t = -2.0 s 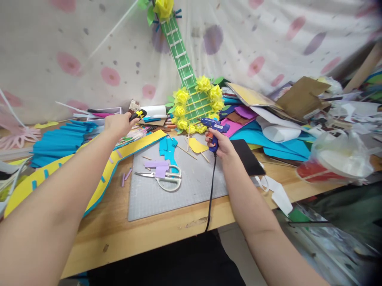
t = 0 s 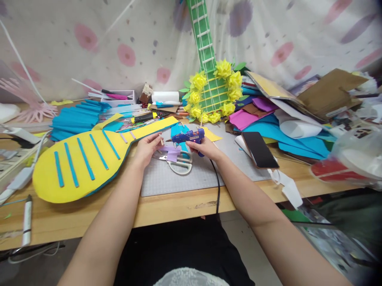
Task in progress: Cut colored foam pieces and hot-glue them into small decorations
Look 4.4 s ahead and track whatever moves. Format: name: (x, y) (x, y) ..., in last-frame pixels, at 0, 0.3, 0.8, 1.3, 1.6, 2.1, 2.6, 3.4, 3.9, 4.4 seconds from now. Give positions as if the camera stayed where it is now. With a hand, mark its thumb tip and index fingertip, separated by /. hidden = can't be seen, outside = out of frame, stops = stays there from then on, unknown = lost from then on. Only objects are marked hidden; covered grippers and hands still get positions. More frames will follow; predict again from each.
blue hot glue gun: (191, 137) (190, 138) (189, 140) (189, 140) (189, 139) (190, 138) (191, 136) (191, 137) (230, 130) (229, 138)
short wooden stick: (162, 141) (163, 141) (163, 141) (163, 141) (164, 142) (164, 143) (165, 144) (164, 143) (152, 135) (153, 136)
left hand: (163, 137)/(163, 135) (164, 137)/(163, 135) (165, 137)/(164, 135) (165, 137)/(165, 136) (166, 138)/(166, 136) (167, 139)/(167, 137) (167, 140)/(168, 139) (166, 139)/(167, 138) (152, 131)/(151, 129) (154, 133)/(152, 131)
right hand: (186, 143)/(191, 149) (184, 144)/(192, 149) (184, 145)/(192, 150) (184, 144)/(192, 149) (184, 144)/(194, 149) (184, 142)/(194, 147) (185, 140)/(194, 146) (186, 141)/(193, 147) (223, 133)/(225, 137) (224, 133)/(233, 122)

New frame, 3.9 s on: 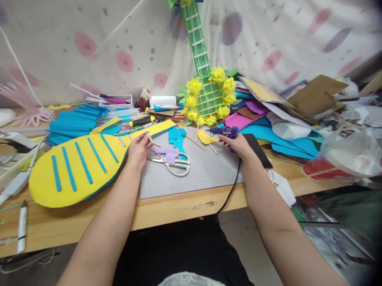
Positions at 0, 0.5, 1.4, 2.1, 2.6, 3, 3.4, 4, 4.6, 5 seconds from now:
short wooden stick: (150, 138) (152, 139) (158, 140) (182, 129) hidden hidden hidden hidden hidden hidden
light purple paper piece: (169, 155) (169, 155) hidden (166, 148) (158, 134) (160, 134) (160, 134) (160, 134) stops
left hand: (151, 134)/(149, 132) (153, 136)/(151, 134) (158, 134)/(158, 132) (162, 148)/(162, 147) (165, 142)/(163, 139) (164, 142)/(163, 140) (164, 143)/(162, 140) (168, 142)/(162, 141) (167, 141)/(164, 140) (165, 139)/(163, 138)
right hand: (219, 135)/(221, 139) (220, 135)/(229, 125) (157, 141)/(159, 143) (181, 129)/(181, 133) (165, 144)/(166, 148) (166, 145)/(168, 149) (167, 146)/(168, 150) (166, 146)/(166, 149) (165, 146)/(169, 144) (161, 145)/(169, 141)

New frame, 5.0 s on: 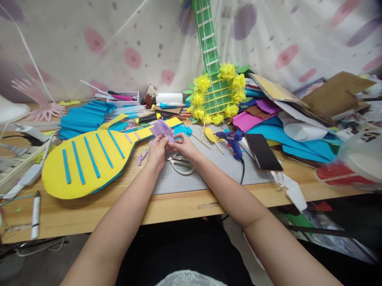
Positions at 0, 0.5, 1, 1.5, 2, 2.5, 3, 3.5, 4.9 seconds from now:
right hand: (167, 143)/(174, 138) (172, 142)/(178, 138) (171, 143)/(174, 140) (172, 144)/(174, 141) (167, 146)/(173, 138) (169, 145)/(173, 139) (170, 143)/(174, 137) (169, 146)/(172, 138) (248, 129)/(250, 124)

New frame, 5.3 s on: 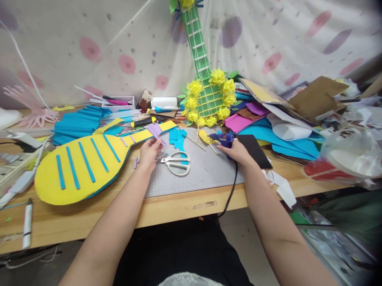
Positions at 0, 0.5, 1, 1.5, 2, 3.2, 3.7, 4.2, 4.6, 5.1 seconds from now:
blue hot glue gun: (224, 140) (229, 136) (238, 130) (198, 130) (185, 143) (185, 142) (185, 141) (186, 140) (188, 140) (192, 140)
yellow paper scrap: (204, 137) (207, 129) (211, 129) (209, 132) (206, 138) stops
right hand: (217, 146)/(222, 142) (223, 140)/(224, 141) (230, 133)/(230, 136) (196, 136)/(197, 140) (180, 149)/(180, 145) (179, 148)/(179, 144) (179, 147)/(180, 143) (180, 146)/(181, 142) (181, 146)/(182, 142) (187, 145)/(188, 143)

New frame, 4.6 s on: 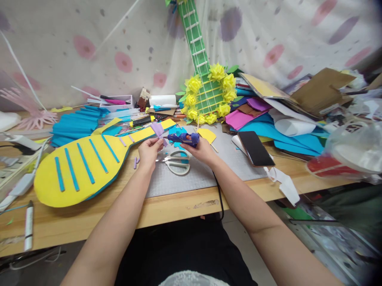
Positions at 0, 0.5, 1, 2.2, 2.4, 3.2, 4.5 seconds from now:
blue hot glue gun: (187, 139) (191, 138) (226, 122) (205, 128) (207, 128) (227, 121) (224, 135)
light purple paper piece: (158, 129) (151, 128) (147, 130) stops
left hand: (165, 138)/(160, 139) (160, 135)/(156, 138) (156, 135)/(154, 136) (157, 135)/(154, 137) stops
right hand: (180, 145)/(182, 141) (187, 144)/(188, 141) (219, 123)/(218, 130) (203, 139)/(209, 128) (207, 139)/(210, 130) (220, 127)/(223, 125) (160, 145)/(164, 136)

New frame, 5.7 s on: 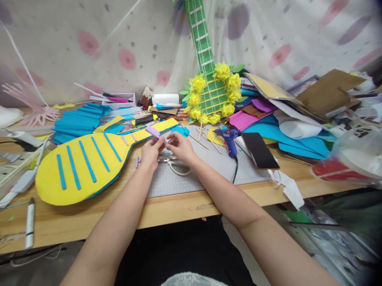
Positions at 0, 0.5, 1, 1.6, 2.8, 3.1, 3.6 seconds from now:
light purple paper piece: (154, 133) (155, 135) (155, 131) (153, 131) (165, 131) (161, 127) (154, 129)
right hand: (166, 146)/(167, 140) (164, 145)/(168, 139) (161, 146)/(166, 139) (162, 146)/(167, 140) (163, 147)/(167, 145) (168, 147)/(173, 146) (181, 166)/(178, 156)

